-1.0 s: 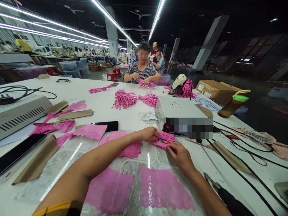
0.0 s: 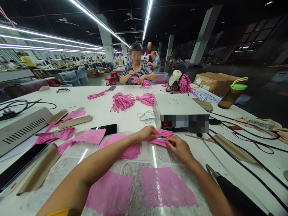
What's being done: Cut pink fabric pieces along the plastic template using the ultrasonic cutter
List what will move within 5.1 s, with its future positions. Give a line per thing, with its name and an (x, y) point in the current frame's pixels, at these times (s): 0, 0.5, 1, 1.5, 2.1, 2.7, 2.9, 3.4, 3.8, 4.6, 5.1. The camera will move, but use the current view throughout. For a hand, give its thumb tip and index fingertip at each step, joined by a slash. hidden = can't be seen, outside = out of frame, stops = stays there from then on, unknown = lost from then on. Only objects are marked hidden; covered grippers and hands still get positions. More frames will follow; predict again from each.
thin pink fabric piece: hidden hidden hidden (159, 144) (163, 157) (168, 187) (169, 186) (169, 184) (168, 185) (163, 194) (163, 194)
thin pink fabric piece: hidden hidden hidden (159, 144) (163, 157) (168, 187) (169, 186) (169, 184) (168, 185) (141, 181) (114, 191)
left hand: (159, 139)/(159, 135) (161, 138)/(159, 140) (156, 140)/(154, 143) (154, 149)/(152, 152) (152, 154)/(154, 154) (153, 201)/(151, 204) (152, 197)/(151, 201) (152, 193)/(152, 196) (153, 199)/(150, 198) (128, 170)/(127, 172) (105, 182)/(101, 185)
right hand: (167, 141)/(166, 144) (167, 138)/(165, 140) (166, 137)/(165, 137) (166, 136)/(168, 135) (173, 157)/(165, 154) (198, 194)/(181, 185) (198, 192)/(183, 185) (207, 206)/(198, 199) (207, 207)/(199, 205) (154, 186)/(150, 182) (134, 199)/(131, 203)

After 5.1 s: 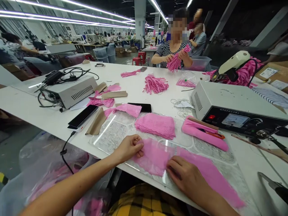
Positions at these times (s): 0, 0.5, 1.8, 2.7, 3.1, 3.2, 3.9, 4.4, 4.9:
thin pink fabric piece: (209, 174) (209, 174) (203, 170) (199, 167) (199, 167) (199, 166) (198, 165) (203, 167) (203, 167)
thin pink fabric piece: (153, 155) (149, 158) (140, 139) stops
left hand: (148, 145)/(142, 146) (130, 151)/(131, 151) (180, 148)/(181, 149) (178, 147)/(179, 150) (179, 145)/(179, 148) (181, 147)/(182, 149) (187, 161)/(193, 160) (208, 182)/(219, 179) (208, 184)/(221, 178)
right hand: (171, 167)/(167, 169) (166, 169)/(163, 175) (230, 176)/(226, 176) (218, 160)/(214, 163) (216, 158)/(213, 160) (223, 163)/(218, 164) (251, 201)/(237, 192) (248, 200)/(236, 184) (251, 203)/(239, 186)

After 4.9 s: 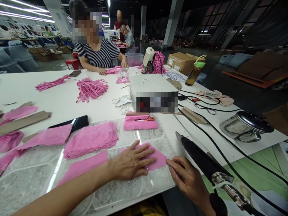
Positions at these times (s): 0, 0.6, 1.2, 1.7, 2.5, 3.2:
black handheld ultrasonic cutter: (202, 160) (202, 160) (202, 160) (205, 161) (230, 175) (220, 171)
left hand: (148, 174)/(157, 160) (152, 173)/(161, 162) (152, 172)/(160, 161) (152, 172)/(161, 162) (154, 172)/(162, 162) (153, 172)/(163, 163)
right hand: (173, 167)/(165, 160) (175, 168)/(167, 164) (176, 168)/(169, 165) (188, 162)/(190, 156) (240, 170)/(225, 159) (223, 165)/(210, 158)

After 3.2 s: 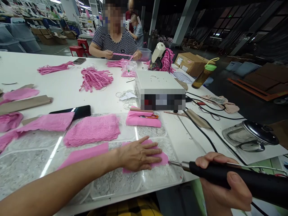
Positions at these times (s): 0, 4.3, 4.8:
left hand: (153, 169)/(162, 162) (105, 162)/(119, 156) (83, 190)/(96, 175)

